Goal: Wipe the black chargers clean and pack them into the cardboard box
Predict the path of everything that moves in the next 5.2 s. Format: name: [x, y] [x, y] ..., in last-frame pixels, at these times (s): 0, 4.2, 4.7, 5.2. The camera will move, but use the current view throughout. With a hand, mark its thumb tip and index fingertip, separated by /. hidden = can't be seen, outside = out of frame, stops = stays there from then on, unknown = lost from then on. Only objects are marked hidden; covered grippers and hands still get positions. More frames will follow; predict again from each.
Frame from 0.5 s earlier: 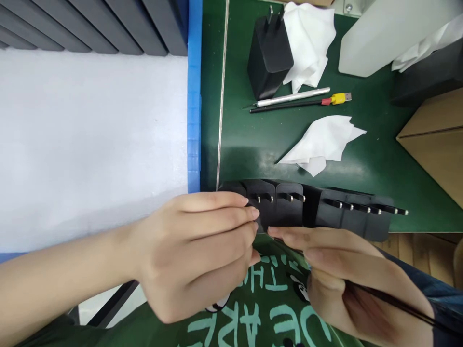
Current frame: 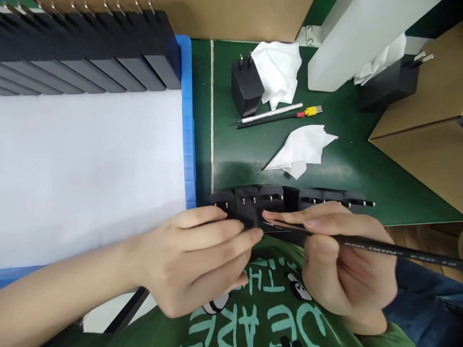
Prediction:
black tweezers: hidden [299, 252] [307, 246] [334, 242]
small bunch of black chargers: [247, 206] [239, 203] [247, 195] [244, 194]
left hand: [241, 269]/[240, 256] [238, 229]/[237, 189] [233, 224]/[242, 203] [222, 228]/[243, 230]

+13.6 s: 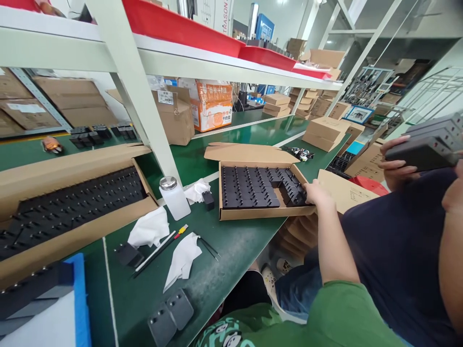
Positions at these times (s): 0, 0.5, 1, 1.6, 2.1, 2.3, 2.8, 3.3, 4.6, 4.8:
small bunch of black chargers: hidden hidden hidden [109, 330] outside [171, 330] [177, 309] outside outside outside
small bunch of black chargers: [171, 317] [171, 317] [171, 317] [171, 317] [183, 311] [195, 305] [198, 294] outside outside outside
row of six black chargers: [33, 294] [33, 294] [33, 294] [33, 294] [33, 294] [33, 294] [33, 294] [33, 294] [142, 307] [190, 304]
right hand: [301, 193]/[305, 188] [259, 207]/[261, 196] [234, 213]/[236, 208] [229, 243]/[229, 220] [183, 330]/[169, 307] [197, 319]/[183, 298] [197, 314]/[183, 293] outside outside/[106, 306] [194, 322]/[181, 293]

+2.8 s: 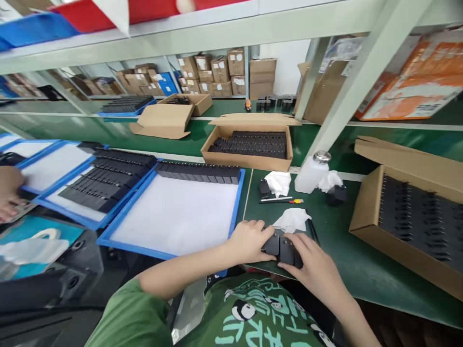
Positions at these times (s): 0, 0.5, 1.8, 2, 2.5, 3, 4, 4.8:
white wiping cloth: [293, 220] [293, 220] [293, 220] [293, 220] [293, 220] [293, 220] [335, 146] [338, 160]
small bunch of black chargers: [272, 243] [196, 216] [177, 220] stops
small bunch of black chargers: [290, 252] [211, 217] [205, 221] stops
row of six black chargers: [219, 174] [219, 174] [271, 221] [281, 250] [276, 250] stops
left hand: [273, 261]/[269, 233] [204, 230]/[200, 209] [256, 232]/[250, 205] [277, 266]/[272, 239] [256, 267]/[260, 220] [252, 257]/[257, 223] [250, 256]/[257, 225] [329, 161]/[327, 153]
right hand: [283, 262]/[283, 239] [209, 231]/[211, 210] [261, 232]/[269, 204] [283, 263]/[285, 239] [313, 232]/[313, 222] [325, 238]/[320, 230] [339, 150]/[336, 144] [352, 152]/[345, 153]

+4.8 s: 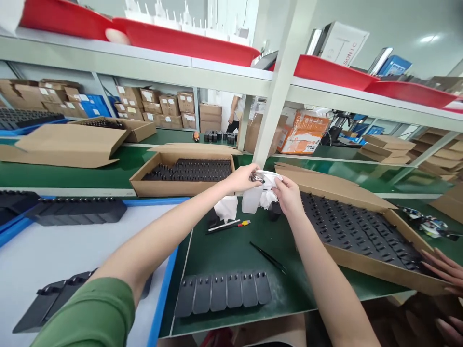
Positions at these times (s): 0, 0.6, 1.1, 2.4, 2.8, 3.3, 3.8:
white wiping cloth: [270, 180] [268, 173] [254, 179] [262, 190] [267, 177] [262, 180] [306, 285]
white plastic bottle with metal cap: [252, 194] [254, 193] [251, 195] [245, 183] [245, 184] [253, 193] [244, 204]
left hand: [263, 182]/[262, 175] [264, 182]/[265, 171] [256, 195]/[253, 188] [254, 183]/[249, 176] [254, 185]/[248, 179] [257, 197]/[254, 187] [214, 303]/[218, 228]
right hand: [277, 174]/[273, 174] [271, 171]/[268, 169] [258, 184]/[256, 176] [269, 175]/[264, 175] [267, 173]/[265, 173] [264, 181]/[261, 181] [301, 303]/[301, 277]

